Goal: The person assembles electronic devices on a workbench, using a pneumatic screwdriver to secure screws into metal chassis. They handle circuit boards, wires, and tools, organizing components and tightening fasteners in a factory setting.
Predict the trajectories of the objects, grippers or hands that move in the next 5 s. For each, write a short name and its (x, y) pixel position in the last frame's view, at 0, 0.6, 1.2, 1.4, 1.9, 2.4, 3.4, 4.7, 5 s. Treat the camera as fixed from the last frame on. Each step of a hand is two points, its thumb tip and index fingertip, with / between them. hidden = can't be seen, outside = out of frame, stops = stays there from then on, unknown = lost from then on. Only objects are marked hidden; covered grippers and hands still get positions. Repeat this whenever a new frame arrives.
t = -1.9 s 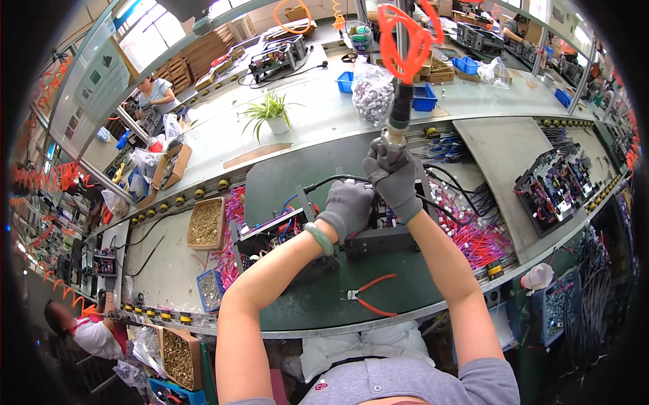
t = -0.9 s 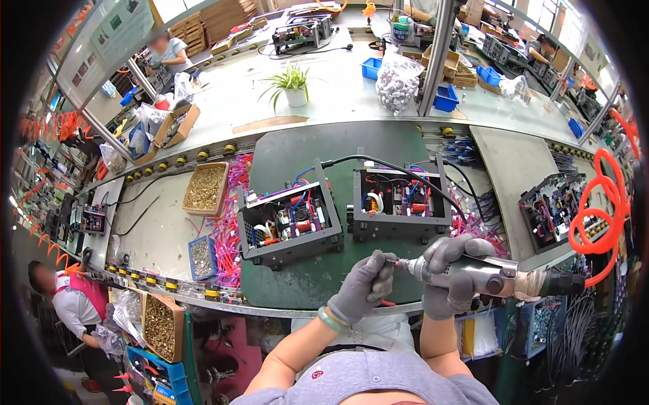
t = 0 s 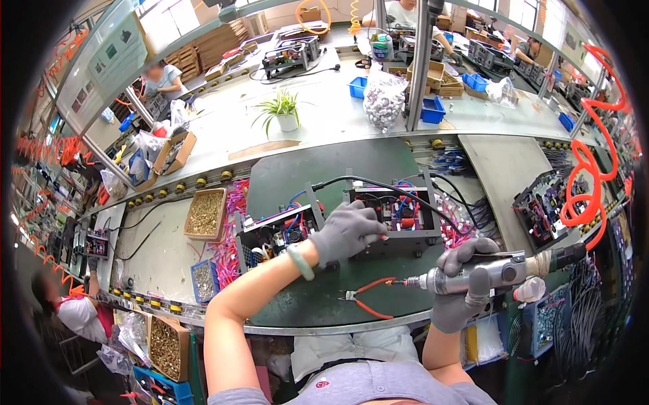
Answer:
pneumatic screwdriver: (489, 273) (483, 245) (451, 212) (414, 187) (443, 182) (412, 222) (341, 173) (391, 233) (395, 281)
black chassis with power cord: (279, 238) (279, 238) (279, 238) (279, 238) (279, 238) (279, 238) (243, 214) (288, 192) (292, 194)
black chassis with power cord: (396, 217) (398, 213) (388, 216) (385, 225) (362, 180) stops
left hand: (376, 235)/(382, 228) (369, 229)/(364, 228) (373, 232)/(366, 232) (373, 230)/(369, 227) (294, 194)/(300, 183) (164, 322)/(161, 323) (208, 224)/(204, 217) (308, 233)/(279, 227) (275, 259)/(266, 248)
right hand: (484, 275)/(484, 240) (474, 242)/(474, 216) (409, 212)/(417, 191) (378, 202)/(387, 182) (408, 191)/(408, 173) (410, 207)/(398, 197) (329, 166)/(330, 167) (387, 221)/(390, 215) (374, 275)/(370, 266)

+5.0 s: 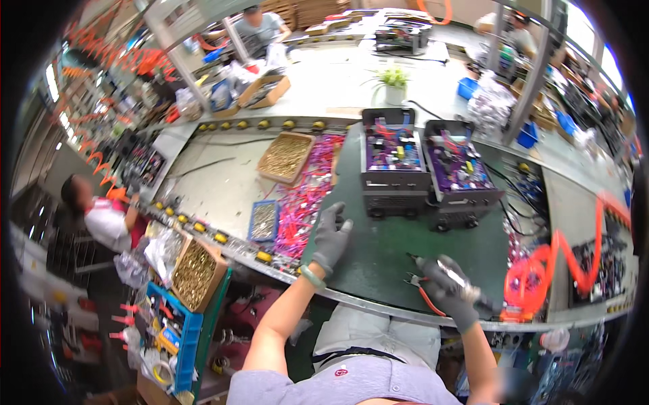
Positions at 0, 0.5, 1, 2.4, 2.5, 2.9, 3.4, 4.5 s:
pneumatic screwdriver: (454, 280) (425, 309) (451, 296) (396, 312) (393, 309) (393, 310) (379, 271) (413, 308)
left hand: (348, 221)/(342, 207) (265, 226)/(262, 221) (259, 220)/(259, 220) (353, 238)/(358, 249) (356, 240)/(361, 250) (358, 242)/(359, 252) (358, 166)/(368, 174) (357, 248)/(360, 239)
right hand: (439, 268)/(437, 259) (434, 302)/(422, 282) (448, 291)/(445, 278) (391, 324)/(386, 287) (389, 322)/(384, 286) (390, 312)/(379, 295) (371, 254)/(369, 245) (409, 304)/(404, 291)

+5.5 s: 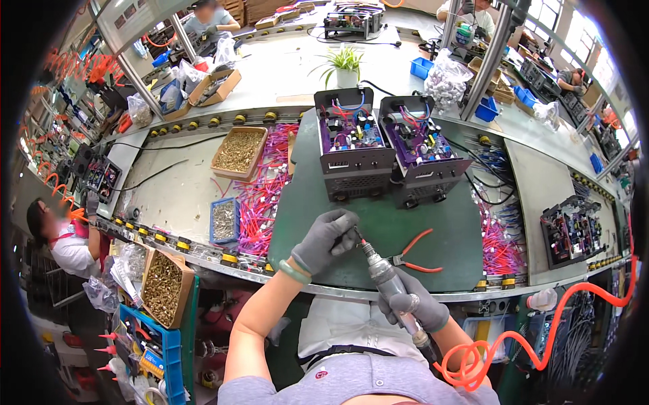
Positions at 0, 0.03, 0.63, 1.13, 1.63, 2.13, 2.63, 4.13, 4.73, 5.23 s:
pneumatic screwdriver: (393, 296) (395, 294) (408, 268) (404, 240) (404, 240) (410, 299) (398, 291) (430, 281) (443, 257) (435, 254)
black chassis with power cord: (352, 142) (352, 142) (352, 142) (351, 135) (351, 134) (339, 139) (320, 148) stops
left hand: (350, 214)/(354, 221) (353, 215)/(356, 223) (367, 195)/(374, 195) (383, 155)/(373, 142) (384, 155)/(377, 142) (357, 159)/(345, 144) (341, 210)/(337, 193) (399, 210)/(401, 221) (390, 180)/(396, 190) (392, 159)/(401, 168)
right hand: (393, 300)/(378, 283) (394, 299)/(379, 282) (411, 263)/(391, 253) (402, 223)/(392, 221) (405, 215)/(391, 220) (400, 289)/(393, 292) (392, 286)/(383, 286) (421, 288)/(418, 266) (442, 248)/(427, 243) (433, 236)/(422, 241)

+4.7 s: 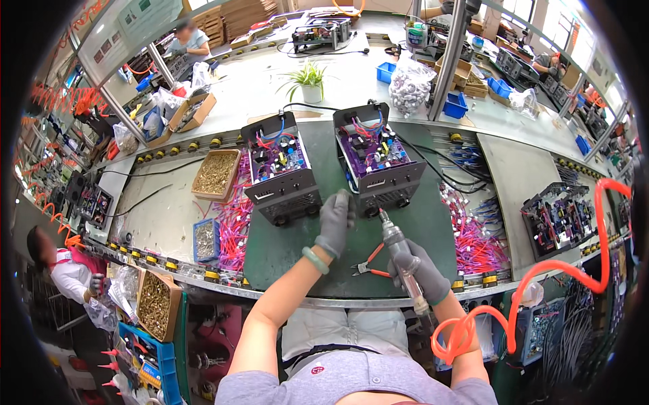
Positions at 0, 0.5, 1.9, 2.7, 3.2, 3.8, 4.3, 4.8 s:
pneumatic screwdriver: (404, 263) (396, 260) (372, 303) (385, 296) (422, 273) (430, 253) (430, 256) (539, 325)
black chassis with power cord: (377, 158) (377, 158) (374, 160) (374, 160) (374, 160) (384, 150) (405, 150) (204, 159)
left hand: (348, 192)/(358, 200) (352, 170)/(363, 177) (315, 247)/(318, 248) (348, 231)/(351, 242) (387, 218)/(388, 213) (402, 173)/(397, 162) (399, 171)/(398, 158) (356, 273)/(365, 250)
right hand: (398, 255)/(389, 250) (390, 244)/(383, 248) (360, 305)/(353, 290) (375, 310)/(377, 280) (421, 262)/(408, 259) (428, 235)/(417, 238) (433, 242)/(421, 243) (550, 316)/(542, 319)

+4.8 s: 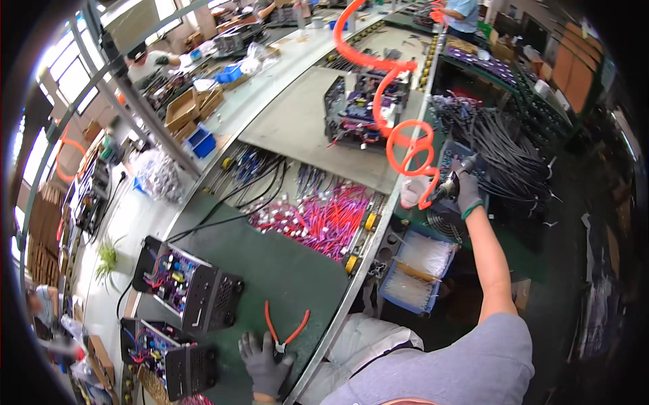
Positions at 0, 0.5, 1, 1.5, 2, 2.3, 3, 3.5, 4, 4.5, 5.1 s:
red-handled cutting pliers: (283, 332) (328, 227) hidden hidden hidden hidden hidden hidden (323, 204) (344, 196) (295, 269)
green pallet board: (243, 304) (248, 304) (228, 328) (182, 401) outside stops
grey pallet board: (330, 122) (330, 122) (330, 122) (323, 121) (281, 196) (258, 253) (251, 298) (243, 303) stops
open chassis with purple board: (360, 116) (360, 116) (360, 116) (360, 116) (360, 116) (258, 289) (203, 363) (205, 374) stops
open chassis with purple board: (375, 81) (375, 81) (375, 81) (375, 81) (375, 81) (375, 81) (245, 255) (241, 263) (241, 263) (244, 245) (238, 253)
left hand: (284, 349)/(266, 333) (318, 240)/(308, 227) (290, 269)/(286, 270) (224, 362)/(224, 365) (240, 287)/(224, 275) (231, 298)/(222, 285) (221, 397)/(214, 396) (256, 402)/outside (295, 333)/(269, 330) (256, 286)/(233, 283) (277, 284)/(258, 283)
right hand: (456, 164)/(452, 173) (454, 165)/(452, 166) (402, 223)/(405, 207) (351, 162)/(354, 154) (313, 297)/(302, 288) (345, 267)/(349, 236) (289, 247)/(277, 238) (342, 236)/(325, 215) (349, 228)/(330, 211) (353, 209)/(338, 194) (308, 279)/(296, 262)

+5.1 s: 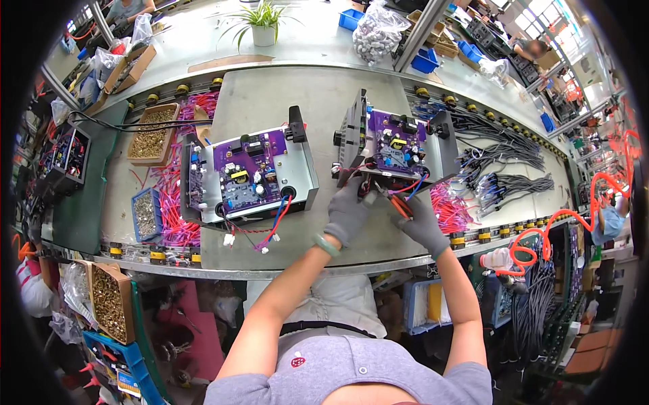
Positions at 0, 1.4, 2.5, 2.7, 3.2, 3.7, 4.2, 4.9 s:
red-handled cutting pliers: (396, 202) (290, 238) (272, 245) (267, 256) (342, 250) (456, 196) hidden hidden
open chassis with purple board: (248, 174) (248, 174) (248, 174) (248, 174) (248, 174) (248, 174) (299, 171) (320, 171)
left hand: (372, 194)/(360, 176) (247, 241)/(258, 234) (242, 236)/(248, 226) (243, 237)/(249, 226) (248, 242)/(248, 236) (227, 231)/(206, 197) (272, 218)/(253, 192) (240, 164)/(236, 142)
right hand: (394, 218)/(398, 198) (287, 253)/(292, 231) (263, 260)/(269, 245) (262, 263)/(260, 256) (348, 260)/(345, 247) (451, 194)/(460, 186) (364, 132)/(362, 109) (335, 125)/(327, 114)

